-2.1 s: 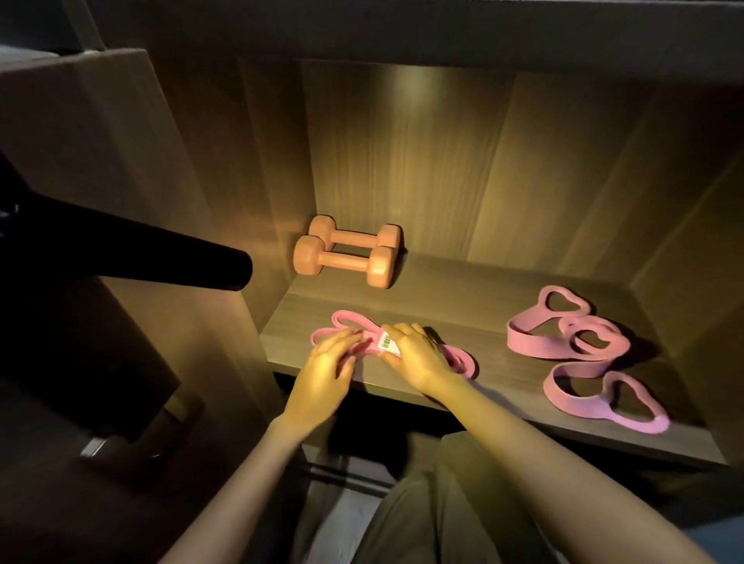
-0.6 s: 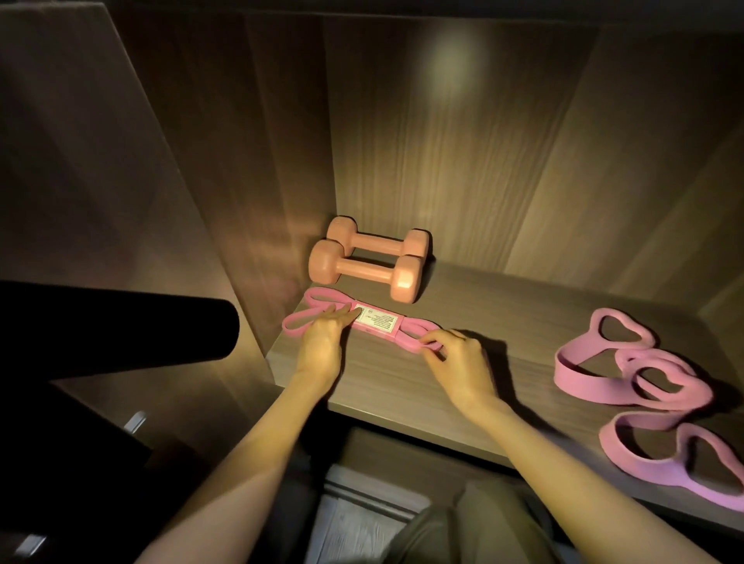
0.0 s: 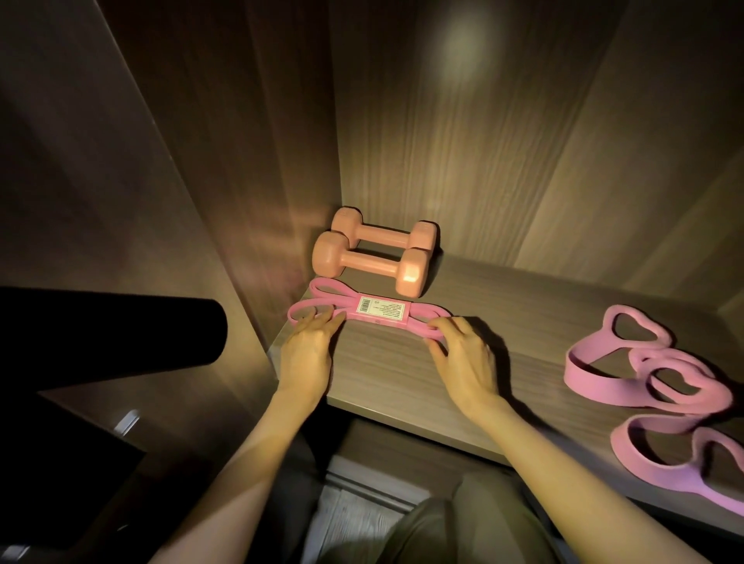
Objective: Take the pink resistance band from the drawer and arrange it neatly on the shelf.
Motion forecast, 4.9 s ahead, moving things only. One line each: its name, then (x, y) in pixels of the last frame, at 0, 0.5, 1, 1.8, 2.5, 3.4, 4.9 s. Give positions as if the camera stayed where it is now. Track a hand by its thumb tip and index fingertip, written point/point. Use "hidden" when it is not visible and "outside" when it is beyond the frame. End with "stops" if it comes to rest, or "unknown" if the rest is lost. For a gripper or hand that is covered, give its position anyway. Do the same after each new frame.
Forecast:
pink band with heart-shaped handles: (607, 374) (607, 374) (607, 374) (545, 380) (519, 383) (498, 374) (363, 357)
pink band with heart-shaped handles: (663, 467) (663, 467) (663, 467) (666, 432) (674, 444) stops
left hand: (329, 338)/(342, 305) (335, 332)/(346, 308) (531, 372)/(547, 326) (501, 394)/(514, 365) (504, 435)/(489, 375) (463, 392)/(455, 340) (319, 338)/(316, 307)
right hand: (431, 342)/(430, 323) (464, 362)/(445, 330) (646, 417)/(631, 384) (676, 471)/(650, 407) (568, 389)/(582, 397) (558, 356)/(569, 348) (407, 374)/(432, 352)

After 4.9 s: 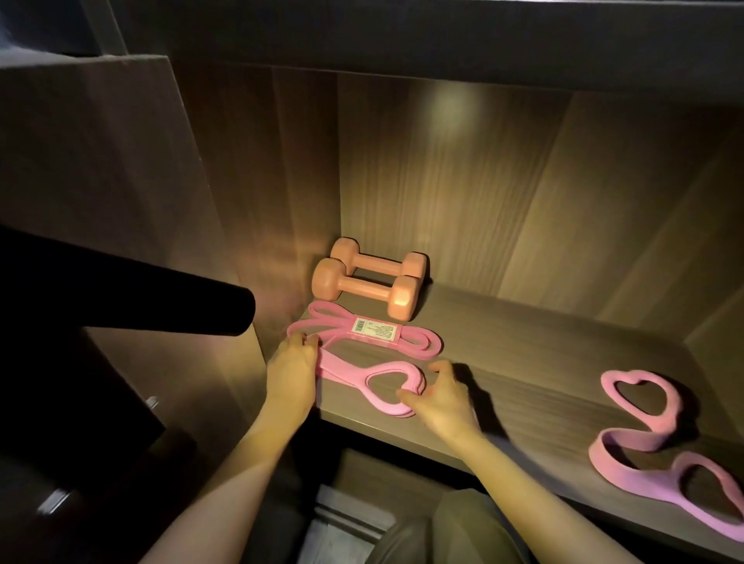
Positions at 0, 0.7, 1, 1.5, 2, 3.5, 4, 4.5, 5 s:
pink band with heart-shaped handles: (645, 469) (645, 469) (645, 469) (645, 469) (645, 469) (592, 461) (541, 445) (546, 459) (545, 465)
left hand: (317, 357)/(316, 328) (340, 368)/(338, 355) (338, 359)/(329, 342) (336, 368)/(340, 333) (335, 375)/(352, 329) (552, 458)/(532, 428) (510, 475)/(496, 441) (522, 470)/(502, 450) (510, 456)/(497, 446)
right hand: (398, 393)/(422, 373) (392, 411)/(379, 384) (390, 412)/(382, 386) (396, 407)/(402, 394) (415, 397)/(403, 376) (698, 495)/(703, 476) (633, 450)/(631, 429) (607, 470)/(591, 429) (606, 490)/(609, 464)

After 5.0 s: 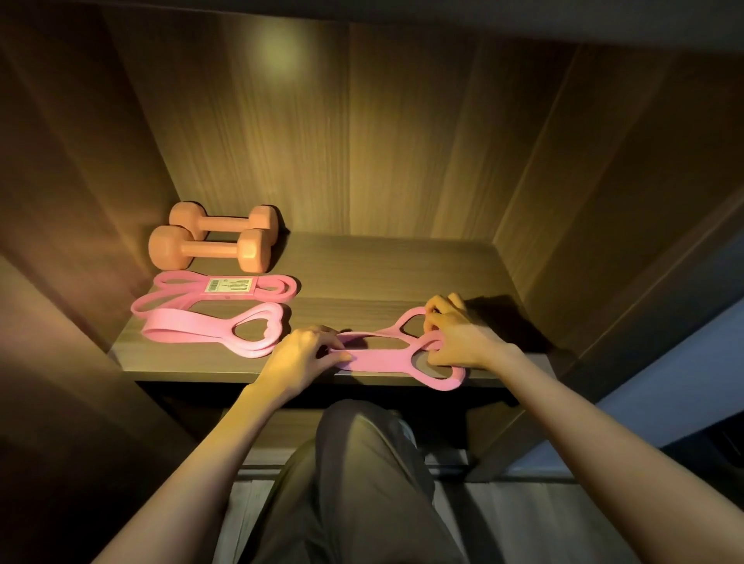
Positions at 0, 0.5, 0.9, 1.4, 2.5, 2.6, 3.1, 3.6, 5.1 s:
pink band with heart-shaped handles: (393, 357) (391, 328) (390, 349) (386, 340) (277, 334) (245, 329) (182, 357) (178, 340) (309, 318)
left hand: (352, 356)/(346, 352) (344, 328)/(335, 331) (345, 332)/(331, 327) (339, 320)/(334, 304) (219, 339)/(218, 316) (190, 328)/(190, 305) (126, 358)/(135, 334) (142, 322)/(150, 308) (216, 333)/(217, 311)
right hand: (429, 359)/(431, 340) (442, 313)/(445, 291) (434, 326)/(439, 319) (430, 325)/(437, 316) (340, 326)/(350, 315) (313, 322)/(332, 310) (255, 344)/(267, 334) (257, 335)/(277, 314) (281, 295)/(272, 279)

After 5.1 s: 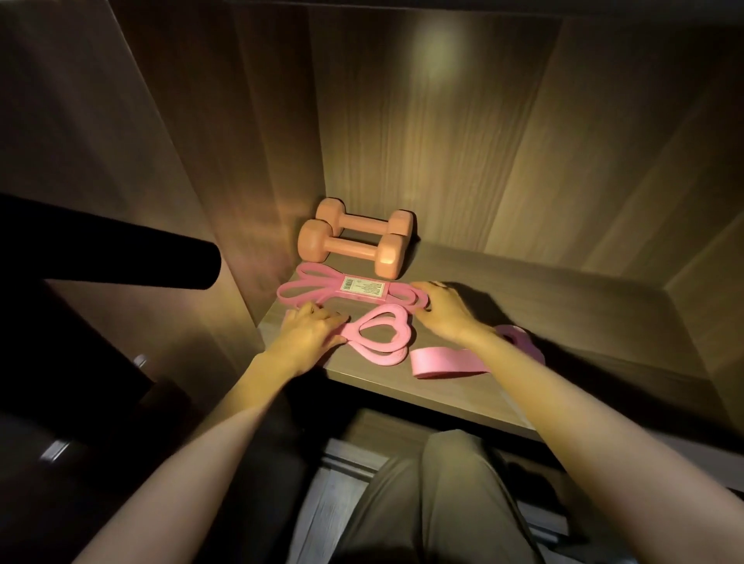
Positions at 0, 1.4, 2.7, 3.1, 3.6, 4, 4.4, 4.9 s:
bundled pink resistance band with label: (359, 287) (513, 282) (471, 291) stops
pink band with heart-shaped handles: (352, 333) (349, 332) (350, 331) (348, 321) (350, 319) (339, 288) stops
left hand: (347, 334)/(349, 312) (341, 336)/(348, 312) (308, 331)/(324, 302) (327, 333)/(325, 291) (307, 313)/(285, 299) (305, 271)/(284, 258) (312, 276)/(295, 264) (316, 274)/(296, 250)
right hand: (413, 308)/(406, 289) (545, 307)/(559, 303) (381, 350)/(385, 336) (384, 328)/(386, 316) (384, 336)/(386, 321) (369, 315)/(368, 297) (362, 310)/(365, 293) (387, 306)/(384, 278)

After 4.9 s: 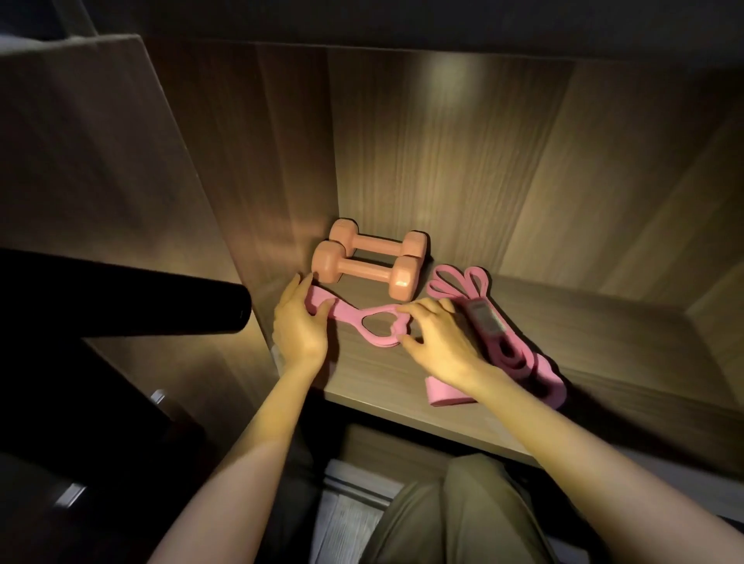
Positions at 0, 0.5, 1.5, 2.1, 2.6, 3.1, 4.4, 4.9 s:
pink band with heart-shaped handles: (465, 392) (504, 403) (542, 415) (542, 464) (505, 459) (417, 408) (338, 351) (343, 353)
left hand: (327, 298)/(307, 273) (472, 390)/(460, 358) (464, 399)/(482, 369) (495, 426)/(471, 346) (480, 357)/(495, 328) (371, 357)/(368, 317) (294, 339)/(289, 325) (300, 338)/(298, 321)
right hand: (400, 332)/(397, 303) (537, 399)/(525, 378) (576, 396)/(572, 389) (577, 436)/(547, 414) (558, 416)/(523, 396) (397, 413)/(441, 342) (349, 372)/(352, 341) (374, 377)/(371, 339)

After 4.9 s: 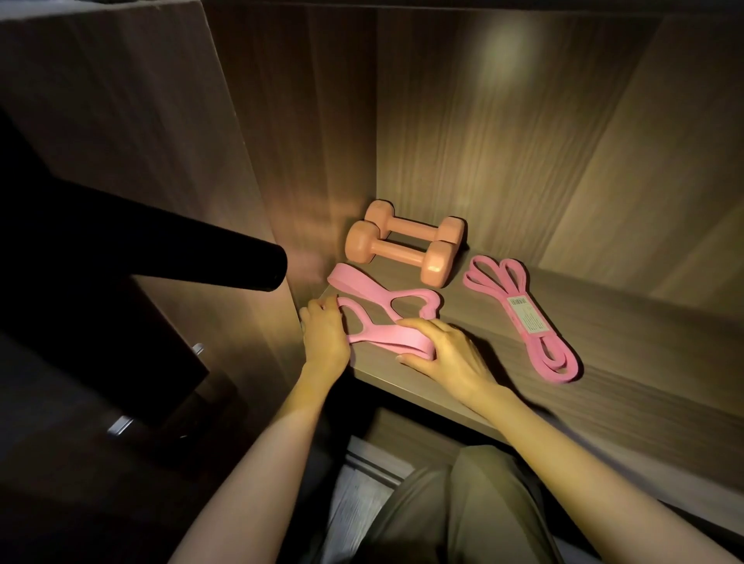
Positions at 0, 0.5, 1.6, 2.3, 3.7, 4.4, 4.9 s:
bundled pink resistance band with label: (525, 314) (525, 314) (532, 320) (489, 313) (465, 303) stops
left hand: (331, 314)/(330, 298) (335, 318)/(332, 295) (528, 386)/(532, 348) (471, 362)/(477, 331) (497, 368)/(493, 325) outside outside
right hand: (400, 358)/(400, 322) (413, 366)/(407, 335) (560, 391)/(559, 359) (529, 398)/(498, 357) (557, 381)/(540, 329) outside outside

